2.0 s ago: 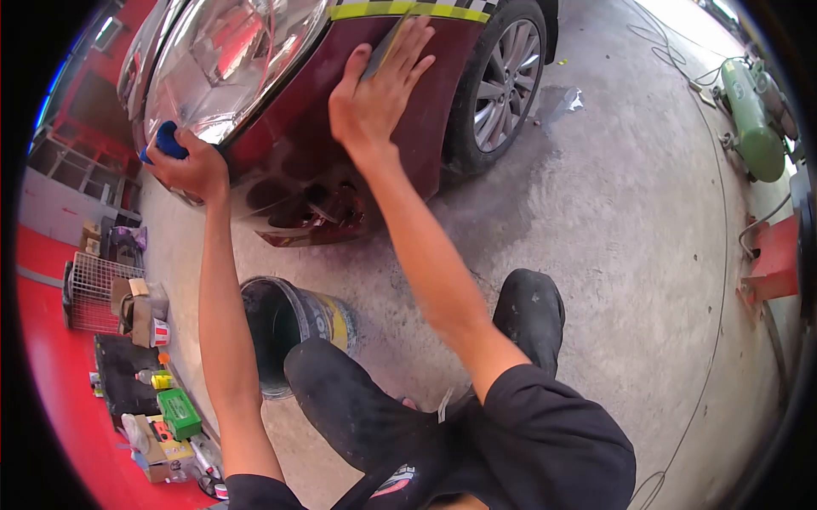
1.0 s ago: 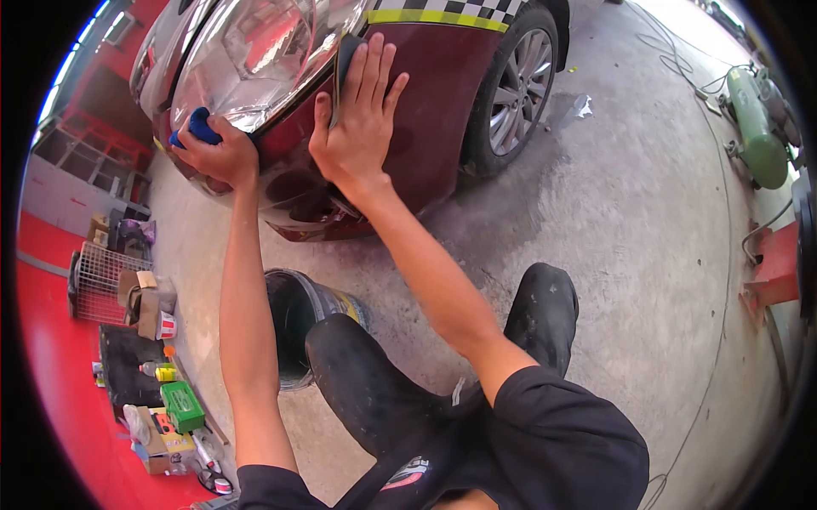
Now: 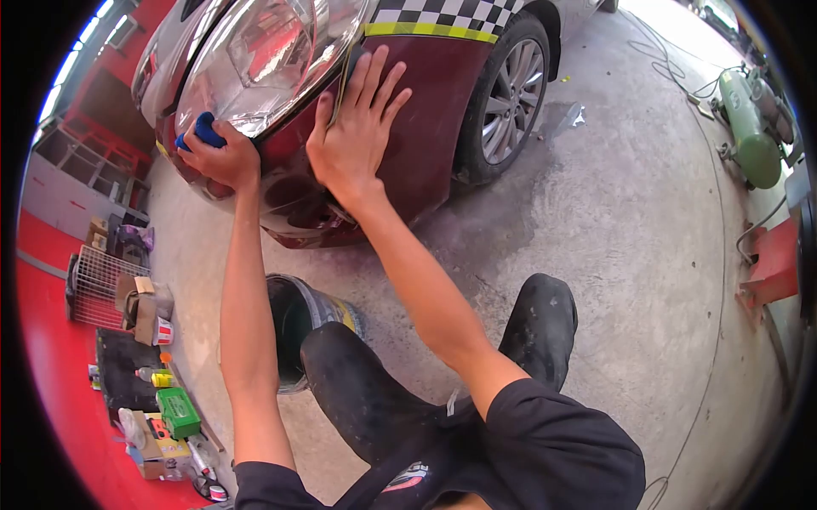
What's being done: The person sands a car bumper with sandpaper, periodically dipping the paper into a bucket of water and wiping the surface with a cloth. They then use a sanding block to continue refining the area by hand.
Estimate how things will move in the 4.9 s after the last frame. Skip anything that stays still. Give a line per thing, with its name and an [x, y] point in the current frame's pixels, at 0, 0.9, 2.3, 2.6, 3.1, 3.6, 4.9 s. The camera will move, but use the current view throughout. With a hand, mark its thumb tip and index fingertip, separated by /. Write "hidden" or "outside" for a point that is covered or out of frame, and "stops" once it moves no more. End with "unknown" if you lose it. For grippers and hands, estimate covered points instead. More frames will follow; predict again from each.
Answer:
blue cloth: [204, 131] [204, 131] [431, 226] [388, 127] [473, 113] [428, 242] hidden
gray and yellow sandpaper pad: [349, 79] [355, 67] [514, 225] [508, 213] [493, 223] [509, 242] [383, 297]
left hand: [217, 120]/[200, 122] [217, 121]/[201, 124] [419, 233]/[427, 220] [380, 137]/[406, 116] [458, 129]/[470, 116] [415, 250]/[423, 242] [318, 358]/[314, 353]
right hand: [323, 98]/[369, 56] [336, 89]/[379, 45] [506, 235]/[515, 265] [498, 223]/[506, 249] [484, 232]/[493, 259] [502, 253]/[505, 271] [397, 308]/[381, 295]

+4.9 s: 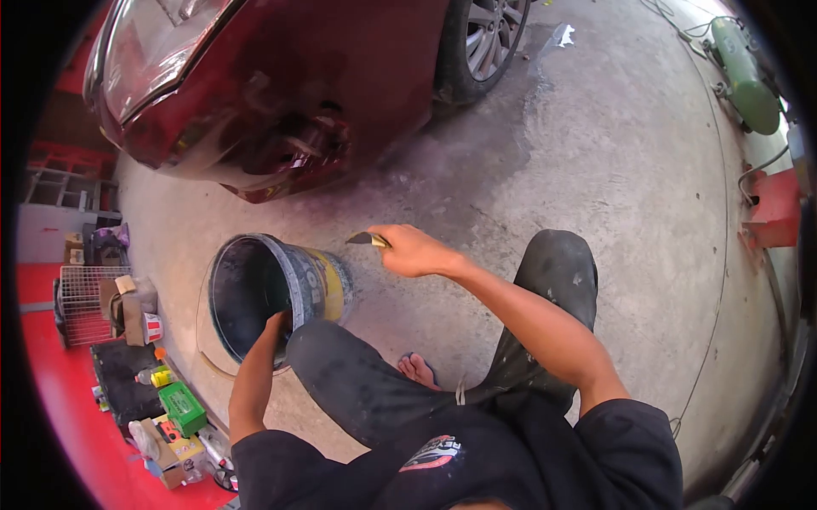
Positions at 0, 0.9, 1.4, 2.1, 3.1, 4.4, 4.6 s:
blue cloth: hidden [352, 203] [325, 152] [322, 107] [256, 40] [233, 39] [234, 41]
gray and yellow sandpaper pad: [366, 238] [369, 217] [394, 169] [381, 124] [347, 124] [382, 147] [383, 139]
left hand: [305, 322]/[301, 316] [364, 224]/[367, 192] [337, 162]/[328, 147] [322, 97]/[344, 87] [264, 32]/[285, 20] [233, 33]/[243, 19] [235, 33]/[245, 20]
right hand: [384, 250]/[363, 236] [356, 201]/[335, 205] [382, 176]/[396, 166] [365, 134]/[395, 110] [329, 131]/[361, 98] [358, 148]/[397, 130] [360, 146]/[399, 130]

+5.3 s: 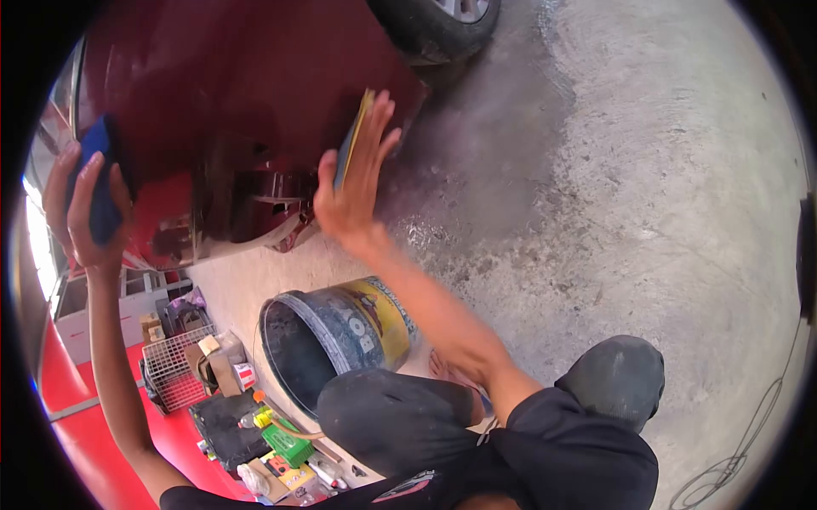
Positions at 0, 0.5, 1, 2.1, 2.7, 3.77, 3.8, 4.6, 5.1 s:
gray and yellow sandpaper pad: [355, 138] [294, 106] [300, 146] [275, 170] [311, 133] [340, 166] [332, 149] [281, 105] [253, 74]
right hand: [320, 164]/[371, 115] [259, 142]/[300, 64] [261, 173]/[295, 101] [254, 206]/[284, 129] [278, 170]/[325, 101] [310, 190]/[356, 129] [299, 173]/[347, 107] [239, 145]/[285, 57] [232, 134]/[280, 46]

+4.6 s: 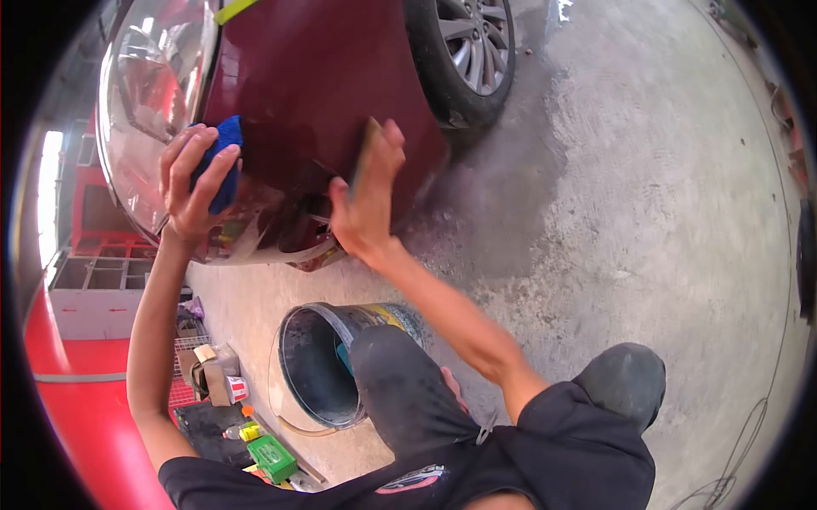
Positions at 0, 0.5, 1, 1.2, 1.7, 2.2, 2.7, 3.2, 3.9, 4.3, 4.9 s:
gray and yellow sandpaper pad: [365, 156] [351, 130] [398, 209] [402, 157] [395, 206] [398, 146] [363, 87] [394, 164] [398, 105] [385, 111] [400, 70]
right hand: [330, 176]/[372, 123] [329, 167]/[372, 115] [378, 203]/[415, 173] [381, 176]/[422, 143] [381, 199]/[421, 175] [377, 161]/[419, 133] [345, 123]/[386, 73] [367, 165]/[410, 125] [381, 112]/[411, 72] [371, 113]/[403, 71] [378, 88]/[413, 48]

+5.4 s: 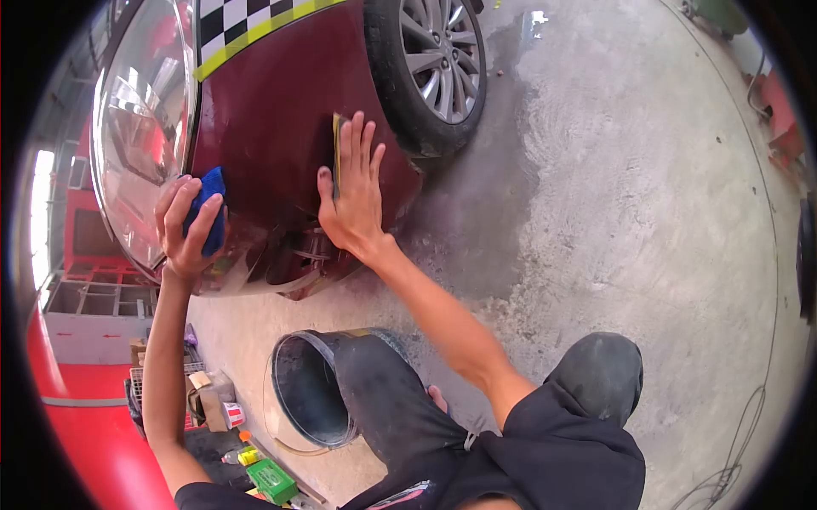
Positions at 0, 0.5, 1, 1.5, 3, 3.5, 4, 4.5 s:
blue cloth: [209, 207] [208, 206] [209, 209] [209, 205] [282, 105] [345, 163] [385, 202] [414, 285]
gray and yellow sandpaper pad: [338, 153] [320, 70] [307, 145] [326, 111] [436, 220] [482, 245] [495, 239] [520, 241]
left hand: [214, 203]/[215, 193] [215, 203]/[216, 194] [215, 205]/[214, 194] [215, 203]/[215, 192] [269, 121]/[301, 89] [333, 173]/[356, 149] [384, 226]/[392, 207] [400, 283]/[420, 276]
right hand: [322, 160]/[348, 111] [302, 101]/[330, 48] [293, 157]/[322, 100] [306, 137]/[342, 84] [429, 217]/[427, 215] [490, 246]/[478, 235] [506, 242]/[488, 226] [530, 246]/[511, 226]

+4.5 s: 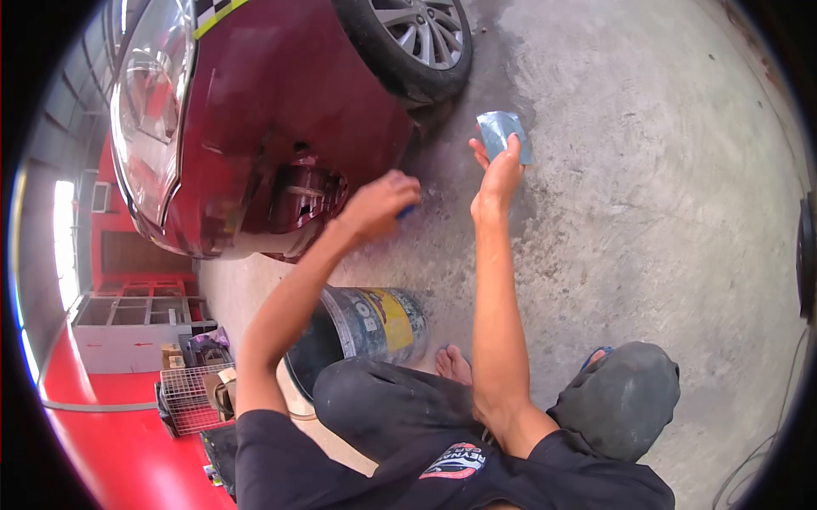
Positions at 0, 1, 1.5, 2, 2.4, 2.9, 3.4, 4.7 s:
blue cloth: [406, 208] [385, 106] [376, 60] [406, 117] [404, 223] [339, 327] [365, 346] [338, 73]
gray and yellow sandpaper pad: [503, 136] [495, 136] [491, 136] [532, 124] [561, 130] [451, 155] [455, 159] [480, 138]

